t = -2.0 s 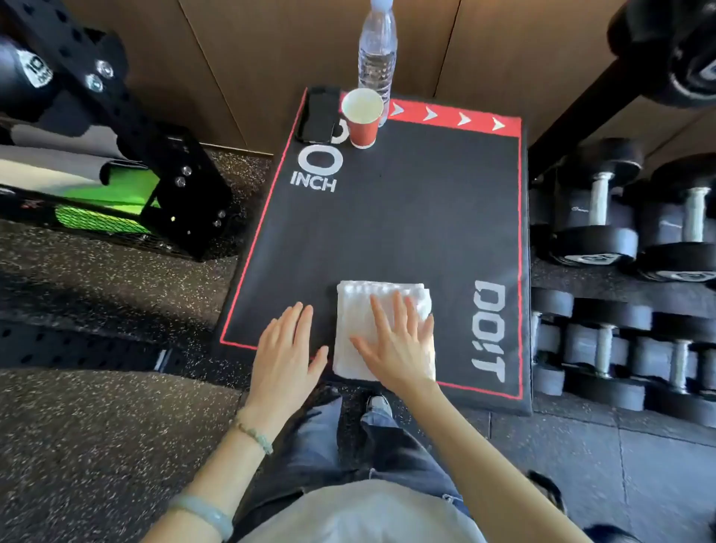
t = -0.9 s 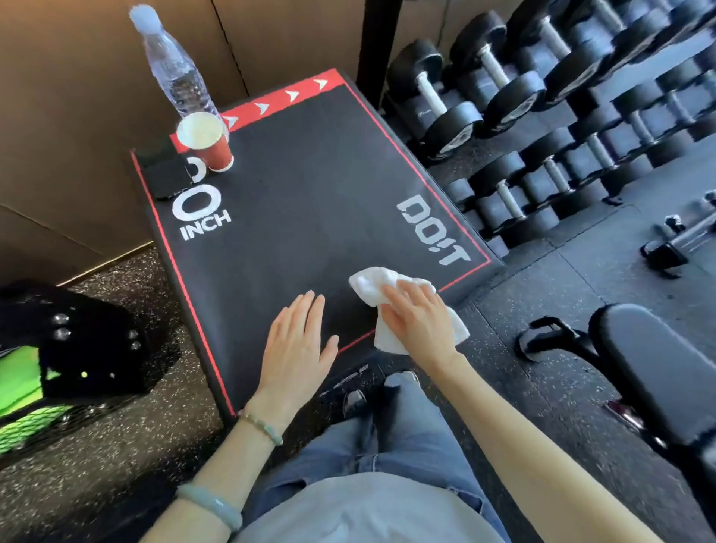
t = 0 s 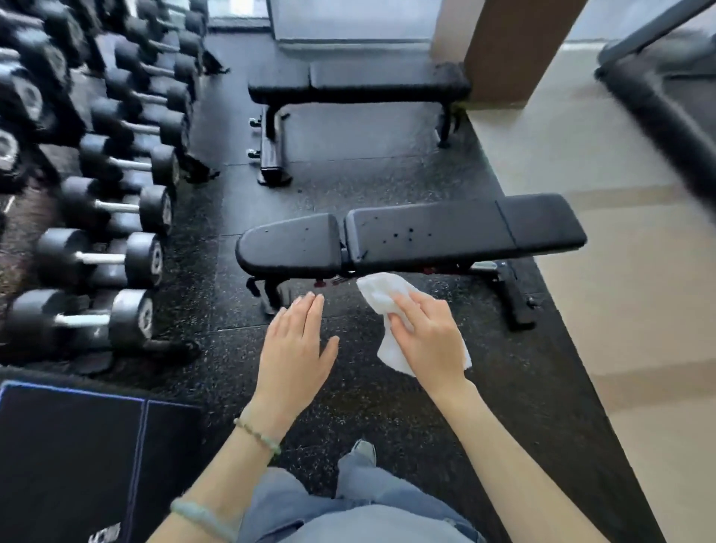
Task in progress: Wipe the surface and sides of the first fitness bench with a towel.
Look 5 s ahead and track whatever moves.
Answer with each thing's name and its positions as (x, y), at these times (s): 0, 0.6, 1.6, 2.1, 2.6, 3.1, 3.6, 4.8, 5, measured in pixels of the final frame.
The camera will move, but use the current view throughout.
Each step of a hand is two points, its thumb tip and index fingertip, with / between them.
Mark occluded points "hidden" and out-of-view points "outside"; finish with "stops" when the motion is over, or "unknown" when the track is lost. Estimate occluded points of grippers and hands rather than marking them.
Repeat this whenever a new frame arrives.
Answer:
white towel: (407, 321) (566, 268) (625, 186) (567, 224) (552, 203) (558, 211) (566, 225) (549, 223) (537, 216)
left hand: (333, 337)/(316, 301) (506, 267)/(495, 240) (579, 214)/(568, 188) (541, 226)/(520, 212) (538, 226)/(518, 211) (538, 226)/(518, 212) (535, 223)/(518, 211) (518, 224)/(505, 216) (515, 227)/(503, 218)
right hand: (396, 314)/(396, 292) (561, 256)/(559, 247) (628, 185)/(621, 180) (563, 226)/(558, 220) (546, 202)/(540, 196) (549, 213)/(543, 205) (560, 229)/(553, 220) (542, 226)/(535, 216) (531, 218)/(524, 211)

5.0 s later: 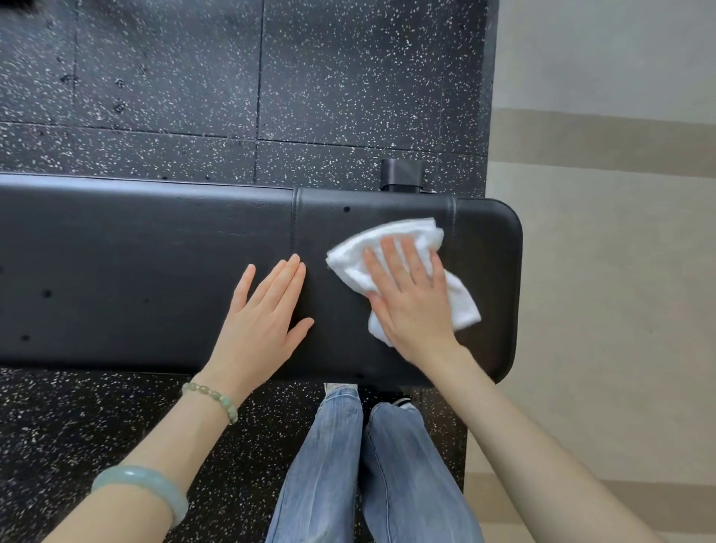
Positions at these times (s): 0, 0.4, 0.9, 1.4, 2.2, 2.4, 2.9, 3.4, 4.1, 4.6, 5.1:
white towel: (401, 278) (386, 243) (450, 225) (471, 265) (402, 324) (360, 231) (343, 346) (338, 335) (360, 361) (408, 364) (393, 346)
left hand: (308, 309)/(294, 266) (310, 310)/(298, 264) (321, 313)/(317, 272) (333, 323)/(319, 278) (315, 325)/(304, 277) (290, 328)/(276, 280) (270, 360)/(262, 306) (274, 366)/(263, 311) (276, 368)/(276, 326) (280, 371)/(276, 328) (283, 370)/(269, 325)
right hand: (373, 283)/(374, 247) (367, 255)/(361, 220) (423, 231)/(423, 201) (446, 269)/(451, 232) (372, 339)/(369, 301) (323, 233)/(327, 196) (310, 353)/(316, 312) (314, 339)/(323, 300) (330, 368)/(341, 331) (373, 361)/(389, 330) (365, 343)/(376, 306)

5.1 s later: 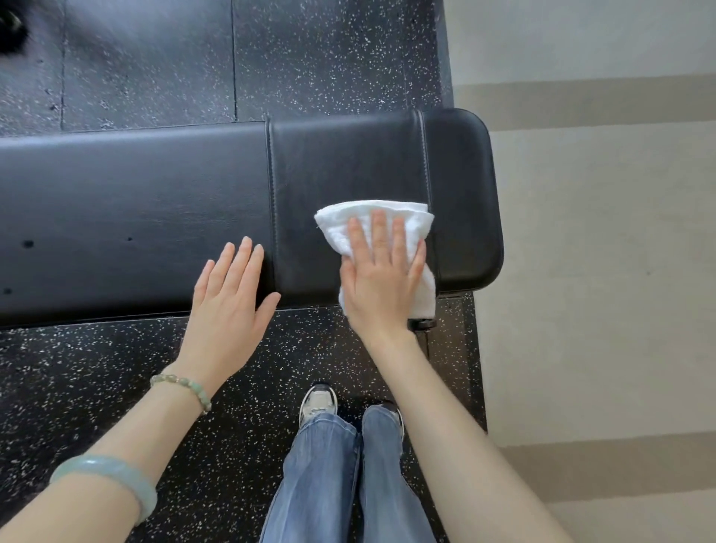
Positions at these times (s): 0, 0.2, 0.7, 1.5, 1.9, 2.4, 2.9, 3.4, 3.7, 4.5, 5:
white towel: (380, 256) (315, 254) (442, 204) (360, 191) (283, 224) (257, 150) (246, 154) (264, 156) (189, 201) (245, 257) (235, 260)
left hand: (272, 293)/(254, 248) (270, 292)/(249, 254) (289, 249)/(268, 213) (272, 252)/(265, 216) (184, 241)/(169, 202) (183, 258)/(170, 208) (157, 255)/(145, 205) (136, 259)/(114, 209) (131, 266)/(107, 211) (121, 281)/(101, 223) (127, 284)/(100, 219)
right hand: (351, 254)/(358, 220) (289, 274)/(287, 241) (412, 203)/(416, 169) (328, 202)/(329, 173) (250, 238)/(254, 203) (222, 152)/(233, 123) (208, 155)/(223, 129) (242, 164)/(247, 139) (161, 209)/(167, 173) (226, 266)/(234, 227) (207, 264)/(225, 225)

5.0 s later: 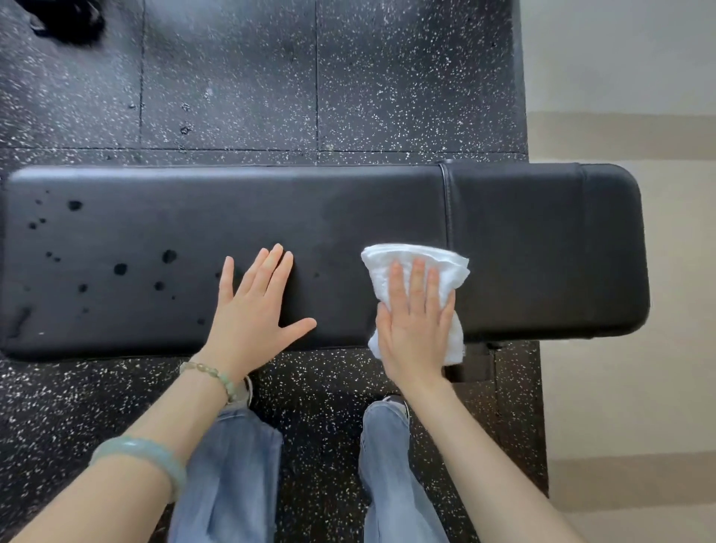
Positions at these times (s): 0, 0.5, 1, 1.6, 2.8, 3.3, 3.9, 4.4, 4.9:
white towel: (415, 300) (321, 198) (352, 243) (273, 215) (226, 314) (208, 306) (188, 269) (193, 205) (311, 210)
left hand: (309, 318)/(285, 254) (230, 290)/(217, 238) (224, 270)/(217, 234) (181, 263)/(178, 229) (153, 334)/(143, 287) (146, 330)/(117, 273) (129, 319)/(107, 237) (127, 312)/(112, 240) (135, 319)/(112, 241)
right hand: (388, 303)/(401, 265) (290, 200)/(298, 168) (321, 246)/(332, 213) (257, 229)/(258, 195) (204, 327)/(212, 281) (181, 313)/(192, 272) (165, 277)/(174, 240) (167, 214)/(180, 187) (282, 205)/(299, 172)

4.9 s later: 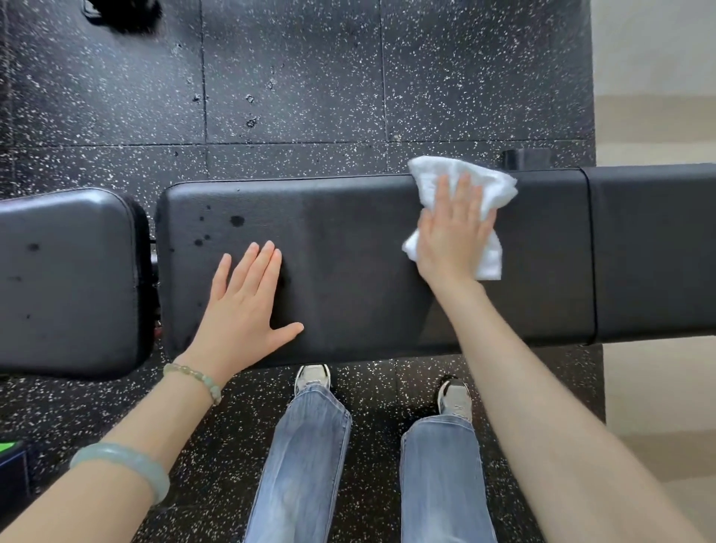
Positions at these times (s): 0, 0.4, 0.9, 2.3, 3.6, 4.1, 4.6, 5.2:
white towel: (459, 217) (379, 210) (275, 221) (293, 264) (210, 335) (222, 289) (210, 216) (244, 216)
left hand: (293, 327)/(271, 254) (278, 330)/(266, 254) (221, 333)/(188, 256) (217, 364)/(174, 278) (179, 359)/(158, 296) (131, 347)/(104, 285) (120, 319)/(103, 269) (106, 326)/(106, 271)
right hand: (430, 213)/(444, 179) (357, 218)/(359, 188) (257, 237)/(253, 206) (282, 281)/(272, 247) (183, 349)/(196, 304) (197, 301)/(202, 260) (184, 229)/(188, 190) (208, 219)/(222, 183)

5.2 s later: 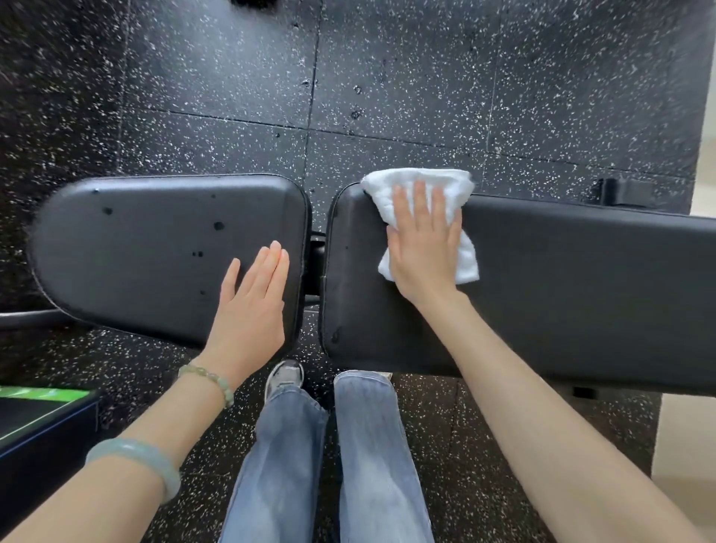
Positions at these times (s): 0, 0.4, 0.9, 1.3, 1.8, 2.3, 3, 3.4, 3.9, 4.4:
white towel: (423, 224) (355, 278) (361, 224) (359, 277) (363, 333) (374, 218) (371, 288) (456, 297) (528, 328) (399, 234)
left hand: (267, 310)/(277, 257) (263, 308)/(273, 258) (261, 314)/(269, 267) (263, 313)/(270, 266) (261, 313)/(270, 267) (278, 317)/(285, 268) (277, 311)/(282, 259) (294, 322)/(289, 272) (340, 333)/(328, 282) (341, 319)/(335, 276)
right hand: (393, 224)/(399, 187) (324, 288)/(324, 269) (332, 235)/(338, 205) (331, 282)/(337, 249) (336, 337)/(355, 305) (344, 222)/(349, 185) (348, 300)/(350, 262) (427, 287)/(449, 259) (505, 325)/(514, 294) (380, 246)/(388, 207)

